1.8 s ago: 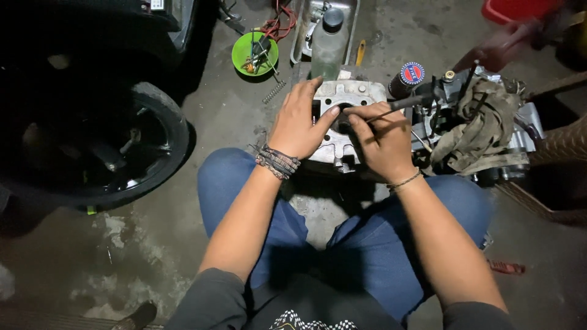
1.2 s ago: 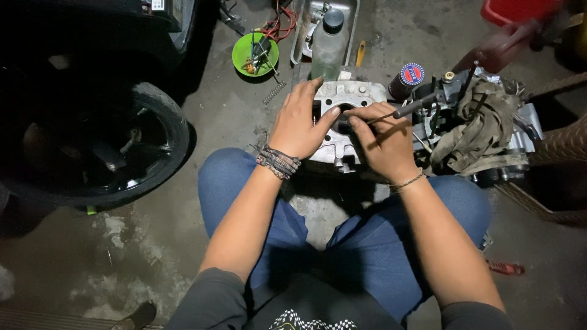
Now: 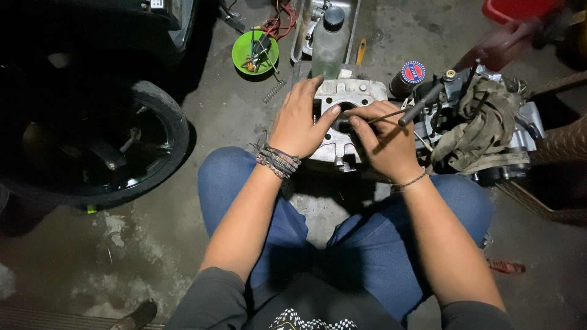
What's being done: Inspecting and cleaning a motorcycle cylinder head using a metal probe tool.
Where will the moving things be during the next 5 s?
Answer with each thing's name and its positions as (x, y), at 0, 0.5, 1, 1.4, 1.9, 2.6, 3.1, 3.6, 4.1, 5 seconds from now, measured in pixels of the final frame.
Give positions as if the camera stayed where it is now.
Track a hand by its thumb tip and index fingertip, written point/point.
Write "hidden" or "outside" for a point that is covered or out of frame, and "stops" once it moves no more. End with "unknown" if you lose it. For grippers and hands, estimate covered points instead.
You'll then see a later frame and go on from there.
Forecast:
left hand: (338, 111)/(321, 78) (338, 111)/(321, 78) (338, 110)/(321, 78) (338, 111)/(321, 79) (333, 99)/(318, 73) (338, 111)/(321, 78) stops

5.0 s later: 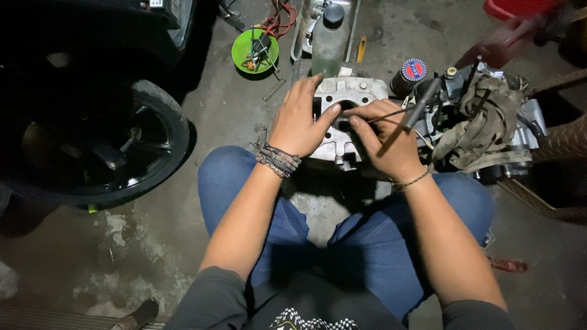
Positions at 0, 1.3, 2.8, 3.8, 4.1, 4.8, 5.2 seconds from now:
metal T-handle probe tool: (399, 112) (401, 111) (407, 109) (396, 117) (389, 121) (362, 77) (366, 74)
right hand: (351, 118)/(346, 116) (351, 118)/(346, 115) (362, 108)/(352, 107) (357, 111)/(349, 109) (352, 115)/(345, 111) (345, 105)/(343, 100) (345, 105)/(344, 100)

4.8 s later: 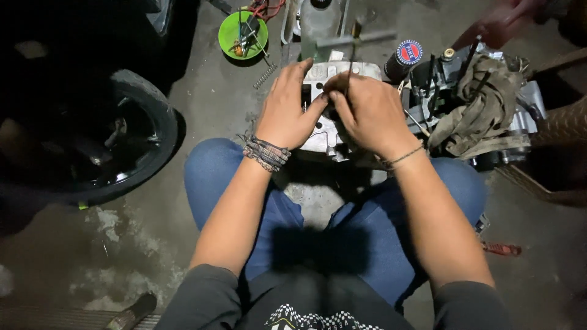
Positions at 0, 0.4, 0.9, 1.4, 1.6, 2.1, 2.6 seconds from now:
metal T-handle probe tool: (351, 62) (356, 59) (348, 58) (357, 64) (365, 62) (370, 62) (379, 71)

